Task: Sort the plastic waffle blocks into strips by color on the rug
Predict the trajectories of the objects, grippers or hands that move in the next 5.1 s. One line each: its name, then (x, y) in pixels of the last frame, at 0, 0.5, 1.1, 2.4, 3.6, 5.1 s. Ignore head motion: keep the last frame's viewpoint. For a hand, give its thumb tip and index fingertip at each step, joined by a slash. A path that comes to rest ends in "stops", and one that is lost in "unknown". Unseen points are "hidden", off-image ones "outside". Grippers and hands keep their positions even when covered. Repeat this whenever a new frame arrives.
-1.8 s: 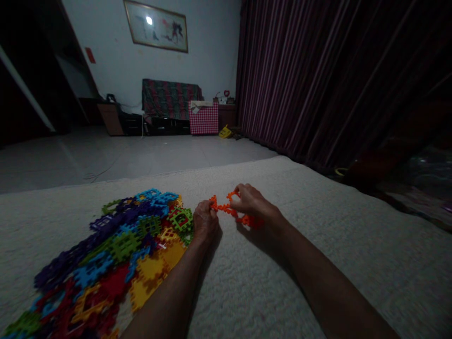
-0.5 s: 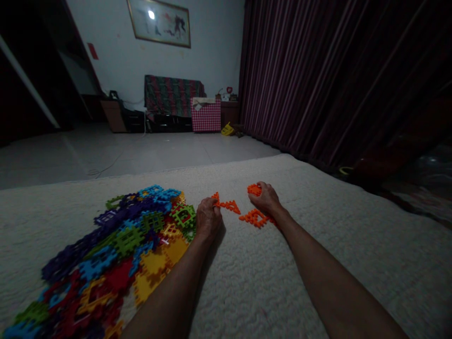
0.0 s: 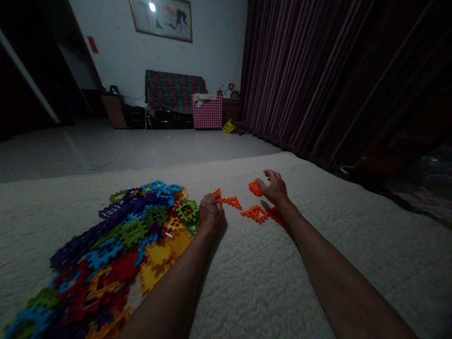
orange triangular waffle block: (260, 216) (260, 216) (253, 217) (273, 203) (267, 199) (255, 185)
right hand: (256, 181)/(260, 174) (250, 216)/(252, 204) (245, 219)/(246, 211) (272, 207)/(268, 195) (265, 203)/(267, 195) (250, 187)/(256, 179)

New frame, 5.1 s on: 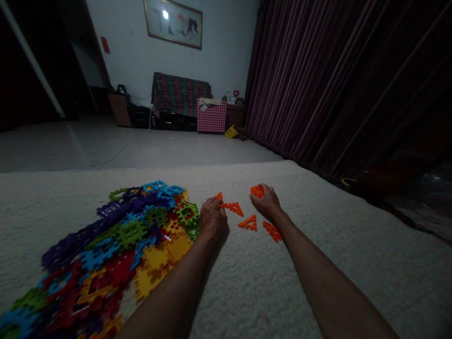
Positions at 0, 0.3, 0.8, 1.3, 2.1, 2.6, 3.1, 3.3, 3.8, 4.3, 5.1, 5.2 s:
orange triangular waffle block: (234, 208) (234, 208) (234, 208) (234, 208) (235, 200) (241, 198) (237, 206) (238, 207) (245, 193) (271, 197) (264, 197) (264, 197)
right hand: (252, 194)/(258, 186) (253, 194)/(259, 186) (255, 195)/(261, 186) (251, 193)/(249, 185) (234, 199)/(236, 195) (240, 200)/(236, 196) (242, 215)/(231, 201) (243, 216)/(232, 203) (242, 201)/(241, 190) (266, 198)/(271, 193) (261, 200)/(267, 195) (261, 200)/(266, 196)

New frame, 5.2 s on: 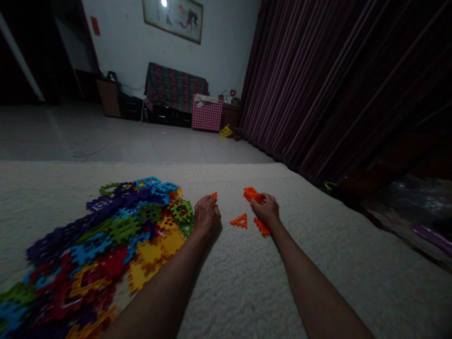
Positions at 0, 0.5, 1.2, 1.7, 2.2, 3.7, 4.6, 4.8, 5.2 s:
orange triangular waffle block: (214, 197) (214, 197) (230, 209) (234, 215) (235, 215) (257, 207) (246, 213) (245, 214) (254, 210)
orange triangular waffle block: (261, 227) (261, 227) (255, 227) (248, 225) (247, 228) (251, 239) stops
left hand: (214, 206)/(218, 202) (213, 206)/(217, 200) (227, 214)/(231, 212) (230, 221)/(236, 211) (229, 222)/(233, 207) (227, 212)/(231, 203) stops
right hand: (252, 200)/(257, 196) (258, 196)/(262, 194) (249, 230)/(245, 216) (243, 226)/(239, 214) (240, 226)/(237, 214) (260, 209)/(260, 209) (245, 219)/(245, 211) (244, 222)/(244, 212) (251, 215)/(254, 205)

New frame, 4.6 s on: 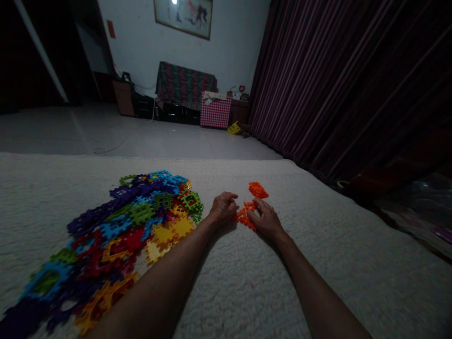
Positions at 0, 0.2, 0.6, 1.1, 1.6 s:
orange triangular waffle block: (251, 206) (250, 207) (259, 203) (261, 207) (269, 192)
right hand: (249, 211)/(250, 204) (248, 214)/(249, 205) (255, 208)/(259, 199) (260, 211)/(262, 202) (262, 197)/(271, 188)

